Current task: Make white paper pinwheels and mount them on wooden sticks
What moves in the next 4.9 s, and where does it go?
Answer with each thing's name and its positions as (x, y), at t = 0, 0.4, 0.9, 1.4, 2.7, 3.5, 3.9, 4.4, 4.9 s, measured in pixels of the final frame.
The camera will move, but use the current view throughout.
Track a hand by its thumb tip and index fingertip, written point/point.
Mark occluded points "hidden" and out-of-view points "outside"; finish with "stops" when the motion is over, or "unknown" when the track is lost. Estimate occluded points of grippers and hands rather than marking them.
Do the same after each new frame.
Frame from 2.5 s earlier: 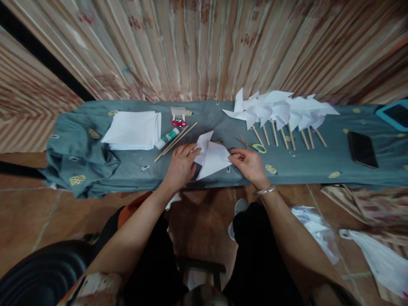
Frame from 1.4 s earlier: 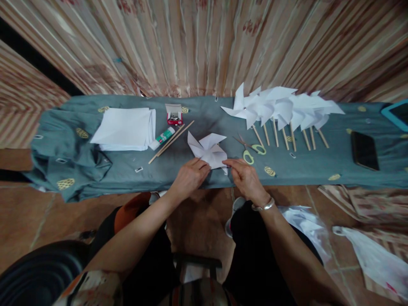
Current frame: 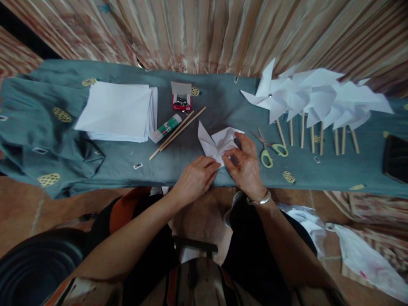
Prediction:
left hand: (216, 172)/(221, 167) (216, 172)/(221, 168) (216, 172)/(220, 170) (217, 172)/(220, 170) (216, 172)/(219, 171) (196, 145)/(199, 141) (190, 149)/(195, 145) (195, 155)/(199, 150) (187, 155)/(194, 148)
right hand: (225, 156)/(223, 156) (224, 156)/(224, 157) (225, 157)/(222, 157) (225, 159)/(218, 154) (224, 161)/(216, 153) stops

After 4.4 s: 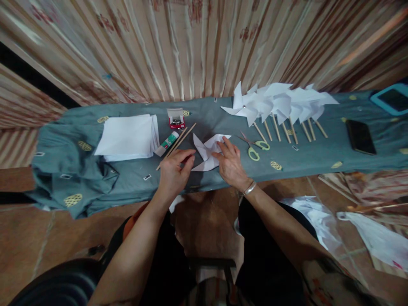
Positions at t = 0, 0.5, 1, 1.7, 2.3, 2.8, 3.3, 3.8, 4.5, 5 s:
white paper pinwheel: (210, 152) (208, 152) (207, 152) (207, 151) (205, 151) (205, 152) (205, 151) (204, 146) (208, 148) (210, 151)
left hand: (194, 157)/(197, 153) (187, 157)/(192, 152) (189, 164)/(194, 159) (187, 166)/(192, 162) (186, 165)/(190, 161) (187, 167)/(192, 163) (193, 166)/(198, 162) (201, 162)/(208, 158) (198, 162)/(202, 158) (196, 161)/(200, 157)
right hand: (220, 160)/(211, 155) (220, 163)/(211, 156) (219, 164)/(211, 156) (224, 159)/(215, 149) (210, 158)/(210, 150) (205, 160)/(208, 153) (208, 158)/(208, 153) (206, 157)/(207, 154) (210, 156)/(209, 151) (225, 146)/(216, 144)

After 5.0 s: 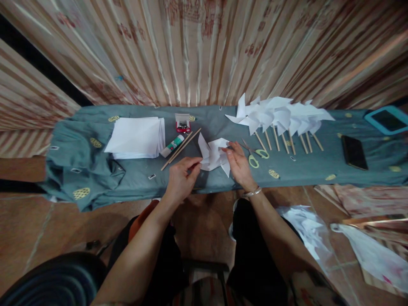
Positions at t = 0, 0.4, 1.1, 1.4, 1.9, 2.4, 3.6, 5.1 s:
left hand: (200, 165)/(204, 161) (213, 174)/(216, 164) (208, 166)/(211, 162) (204, 161)/(202, 148) (208, 154)/(198, 133) (212, 157)/(211, 147) (216, 151)/(212, 143) (213, 155)/(209, 153)
right hand: (228, 152)/(219, 150) (226, 165)/(223, 158) (213, 156)/(214, 158) (213, 156)/(215, 158) (216, 156)/(215, 156) (217, 156)/(216, 156) (218, 153)/(217, 153) (215, 157)/(214, 159)

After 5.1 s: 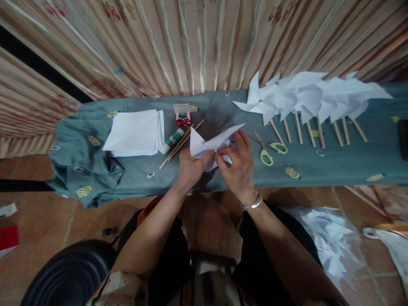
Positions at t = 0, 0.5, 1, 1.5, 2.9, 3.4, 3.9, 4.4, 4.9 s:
white paper pinwheel: (214, 149) (212, 149) (210, 149) (205, 147) (211, 157) (203, 149) stops
left hand: (214, 152)/(210, 149) (212, 152)/(208, 149) (210, 151)/(205, 147) (203, 150)/(198, 142) (211, 160)/(208, 154) (202, 150)/(198, 144) stops
right hand: (217, 155)/(216, 156) (217, 158)/(215, 160) (215, 157)/(214, 159) (231, 147)/(230, 148) (212, 160)/(216, 150) (219, 153)/(227, 140) (217, 160)/(217, 156) (216, 161)/(215, 163) (215, 160)/(215, 164)

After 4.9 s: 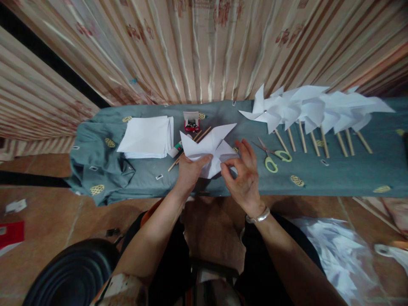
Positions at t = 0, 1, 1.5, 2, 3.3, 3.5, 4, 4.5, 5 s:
white paper pinwheel: (213, 153) (215, 154) (215, 155) (214, 155) (138, 131) (137, 130) (145, 130) (188, 136) (228, 153)
small metal thumbtack: hidden hidden hidden hidden hidden hidden hidden (224, 151) (237, 161)
left hand: (212, 155)/(208, 148) (215, 156)/(209, 145) (216, 156)/(210, 150) (214, 156)/(209, 149) (139, 132)/(130, 123) (138, 132)/(131, 124) (145, 131)/(142, 126) (188, 138)/(184, 138) (228, 158)/(225, 152)
right hand: (223, 164)/(223, 168) (222, 164)/(222, 166) (223, 164)/(223, 167) (222, 164)/(222, 166) (191, 132)/(189, 133) (189, 131)/(188, 133) (191, 133)/(189, 137) (226, 152)/(228, 152) (240, 166)/(236, 165)

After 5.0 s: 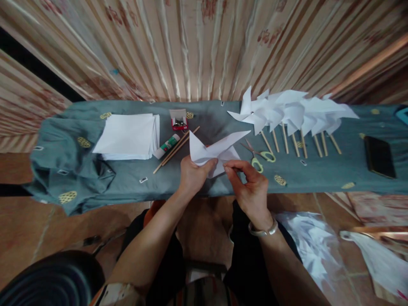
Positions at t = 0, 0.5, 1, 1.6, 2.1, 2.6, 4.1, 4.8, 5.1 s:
white paper pinwheel: (216, 156) (219, 161) (217, 162) (218, 164) (219, 164) (218, 164) (211, 166) (219, 170) (218, 173)
small metal thumbtack: (224, 164) (223, 167) (220, 168) (220, 170) (221, 171) (220, 170) (217, 171) (221, 174) hidden
left hand: (216, 160)/(213, 154) (220, 165)/(217, 156) (218, 166)/(217, 157) (219, 168)/(218, 157) (219, 168)/(218, 158) (219, 169)/(219, 158) (215, 173)/(214, 164) (219, 176)/(215, 168) (219, 178)/(216, 170)
right hand: (227, 169)/(224, 168) (224, 171)/(224, 169) (221, 171)/(221, 170) (222, 173)/(222, 171) (222, 173)/(224, 171) (221, 174)/(222, 172) (220, 174)/(220, 173) (224, 174)/(224, 167) (222, 178)/(220, 173)

